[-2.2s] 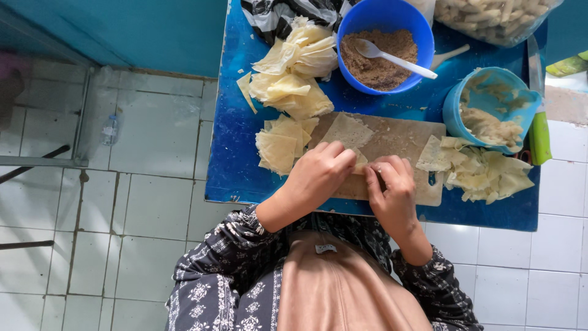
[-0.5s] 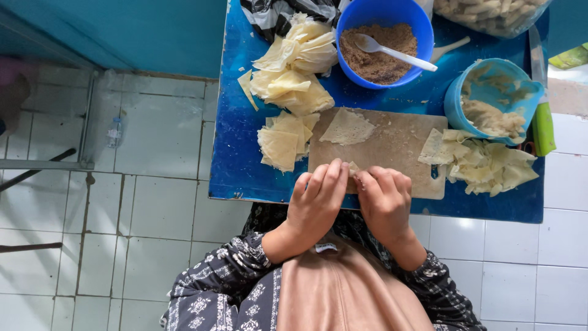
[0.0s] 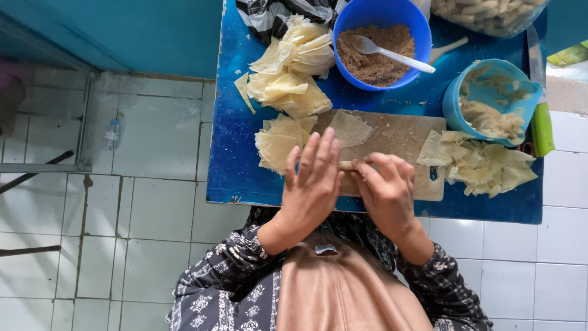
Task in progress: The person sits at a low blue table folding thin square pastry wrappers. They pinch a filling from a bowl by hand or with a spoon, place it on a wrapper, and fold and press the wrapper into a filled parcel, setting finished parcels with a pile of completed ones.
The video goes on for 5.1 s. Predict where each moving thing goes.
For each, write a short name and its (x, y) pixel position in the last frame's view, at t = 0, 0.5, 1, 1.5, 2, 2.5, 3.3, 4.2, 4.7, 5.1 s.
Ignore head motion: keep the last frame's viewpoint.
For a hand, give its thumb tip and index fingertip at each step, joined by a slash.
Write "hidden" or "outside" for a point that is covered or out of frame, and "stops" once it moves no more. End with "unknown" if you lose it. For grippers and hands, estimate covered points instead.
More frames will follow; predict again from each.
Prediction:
white plastic spoon: (389, 54) (389, 54) (389, 54) (389, 54) (389, 54) (379, 42) (412, 118) (376, 177) (412, 140) (388, 58)
thin pastry wrapper parcel: (346, 165) (392, 109) hidden hidden hidden hidden hidden hidden hidden hidden
thin pastry wrapper: (350, 129) (350, 129) (350, 129) (348, 128) (359, 156) (356, 159) stops
left hand: (340, 170)/(333, 140) (327, 161)/(315, 131) (332, 162)/(323, 136) (332, 135)/(329, 131) (340, 161)/(342, 150) (343, 160)/(345, 152) (335, 163)/(334, 147) (334, 162)/(331, 140) (337, 160)/(338, 140) (341, 165)/(340, 157)
right hand: (356, 174)/(356, 162) (404, 117)/(409, 112) unknown

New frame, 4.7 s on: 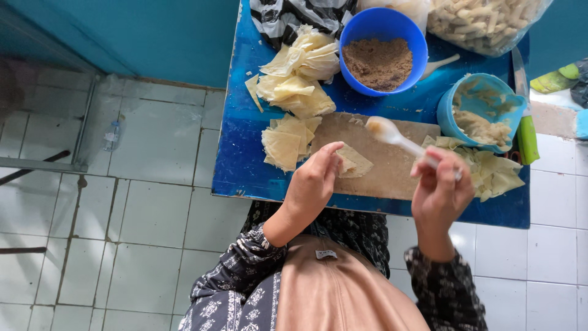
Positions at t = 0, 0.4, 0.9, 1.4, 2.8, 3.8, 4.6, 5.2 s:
white plastic spoon: (409, 145) (387, 67) stops
thin pastry wrapper: (353, 163) (353, 163) (353, 166) (351, 167) (344, 157) (344, 158) (350, 156) (341, 150)
left hand: (338, 162)/(339, 143) (341, 167)/(340, 160) (347, 172)/(341, 169) (346, 175)/(340, 170) (341, 168)/(336, 165) (339, 161)/(330, 158) (342, 159)/(348, 144) (336, 147)/(345, 118)
right hand: (445, 162)/(434, 153) (410, 85)/(423, 72) (367, 168)/(372, 162) (367, 173)/(368, 166) (354, 170)/(357, 164) (350, 171)/(350, 162) (349, 166)/(349, 156) (348, 161)/(347, 148)

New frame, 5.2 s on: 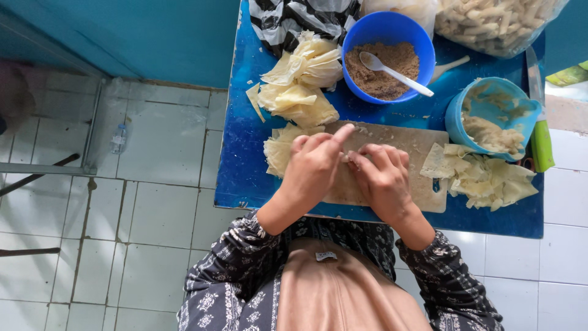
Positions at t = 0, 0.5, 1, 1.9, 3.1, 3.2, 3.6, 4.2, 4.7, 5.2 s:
thin pastry wrapper: (345, 157) (443, 61) hidden hidden hidden hidden hidden hidden hidden hidden
small stack of pastry wrappers: hidden hidden hidden (291, 127) (290, 71) (289, 70) (284, 75) (280, 77) (283, 86) (308, 92)
thin pastry wrapper: hidden hidden hidden hidden hidden hidden hidden hidden (319, 104) (346, 131)
left hand: (340, 154)/(349, 125) (286, 147)/(276, 117) (270, 138)/(268, 121) (292, 132)/(287, 123) (279, 73)/(292, 64) (282, 73)/(294, 65) (272, 78)/(284, 68) (280, 71)/(288, 60) (279, 65)/(297, 74) (327, 98)/(325, 83)
right hand: (353, 167)/(351, 154) (453, 66)/(454, 69) outside (304, 131)/(302, 124) (287, 87)/(300, 71) (288, 83)/(299, 71) (288, 80)/(292, 71) (307, 75)/(304, 75) (330, 74)/(330, 26) (385, 69)/(357, 70)

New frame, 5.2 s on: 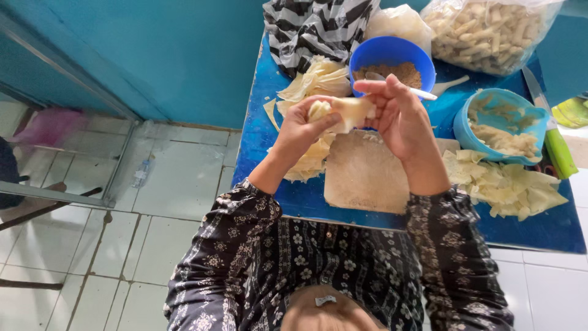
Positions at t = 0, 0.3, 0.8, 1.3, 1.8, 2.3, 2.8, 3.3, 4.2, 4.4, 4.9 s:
small stack of pastry wrappers: (320, 112) (340, 136) (330, 137) (346, 142) (343, 145) (348, 154) (350, 148) (347, 152) (342, 177) (341, 180) (348, 194)
thin pastry wrapper: (354, 111) (364, 143) (362, 149) (367, 146) stops
thin pastry wrapper: hidden hidden hidden hidden (379, 124) (368, 160) (369, 153) (365, 155) (363, 180) (357, 181) (381, 184)
left hand: (337, 117)/(335, 104) (351, 144)/(351, 132) (331, 105)/(349, 120) (344, 129)/(363, 125) (355, 141)/(357, 143) (356, 163)/(347, 167) (356, 153)/(342, 155) (355, 159)/(336, 166) (343, 187)/(329, 185) (343, 188)/(330, 184) (362, 185)/(366, 198)
right hand: (390, 86)/(364, 90) (372, 138)/(372, 124) (366, 135)/(374, 130) (368, 137)/(368, 133) (389, 142)/(399, 117) (380, 153)/(391, 133) (381, 145)/(390, 123) (377, 152)/(379, 128) (382, 175)/(381, 166) (366, 173)/(362, 159) (399, 181)/(403, 171)

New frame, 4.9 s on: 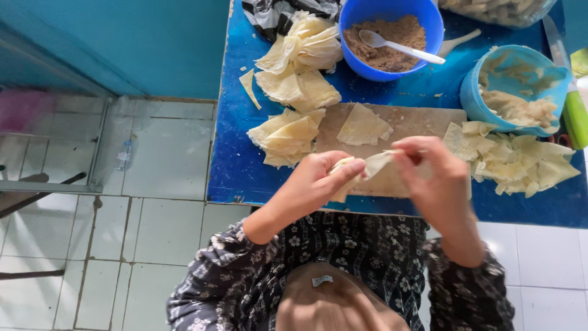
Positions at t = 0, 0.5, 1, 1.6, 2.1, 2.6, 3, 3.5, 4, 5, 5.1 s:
small stack of pastry wrappers: (343, 175) (353, 196) (333, 199) (350, 200) (359, 192) (362, 197) (341, 158) (339, 149) (328, 162) (345, 185) (341, 173)
thin pastry wrapper: (379, 163) (470, 139) (470, 139) hidden hidden hidden hidden hidden hidden hidden hidden
thin pastry wrapper: hidden hidden (378, 176) (464, 138) (464, 138) hidden hidden hidden hidden hidden hidden
thin pastry wrapper: hidden hidden hidden hidden (392, 169) (468, 137) stops
thin pastry wrapper: hidden hidden hidden hidden hidden hidden hidden hidden (375, 148) (363, 133) (363, 133)
thin pastry wrapper: hidden hidden hidden hidden hidden hidden hidden hidden hidden (386, 184) (398, 174)
left hand: (358, 166)/(362, 177) (327, 162)/(369, 157) (348, 191)/(354, 177) (308, 175)/(357, 155) (365, 185)/(370, 169) (367, 184)/(370, 179) (354, 157)/(344, 154) (304, 130)/(351, 120) (333, 150)/(344, 137) (370, 189)/(366, 182) (356, 174)/(364, 168)
right hand: (398, 157)/(402, 146) (384, 202)/(390, 183) (397, 179)/(401, 167) (361, 210)/(368, 190) (397, 178)/(402, 166) (392, 185)/(381, 168) (373, 149)/(375, 146) (346, 167)/(355, 148) (398, 150)/(397, 139) (401, 170)/(406, 157) (418, 161)/(424, 152)

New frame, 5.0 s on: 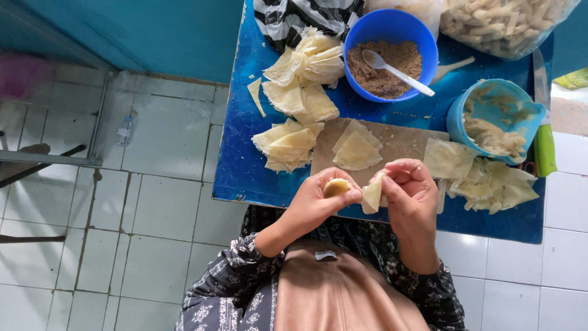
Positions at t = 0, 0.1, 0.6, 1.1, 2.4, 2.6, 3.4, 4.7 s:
small stack of pastry wrappers: (336, 188) (334, 177) (350, 179) (358, 169) (342, 171) (324, 164) (332, 184) (352, 149)
thin pastry wrapper: (373, 191) (384, 183) (456, 151) stops
left hand: (358, 194)/(355, 186) (347, 181)/(355, 174) (329, 160)/(368, 149) (351, 176)/(365, 148) (349, 171)/(338, 169) (331, 163)/(333, 156) (332, 171)/(344, 163) (332, 155)/(362, 144)
right hand: (388, 179)/(393, 168) (404, 172)/(410, 165) (349, 190)/(355, 180) (354, 187)/(355, 179) (361, 158)/(374, 139) (359, 158)/(365, 151) (385, 174)/(388, 165) (345, 172)/(351, 164)

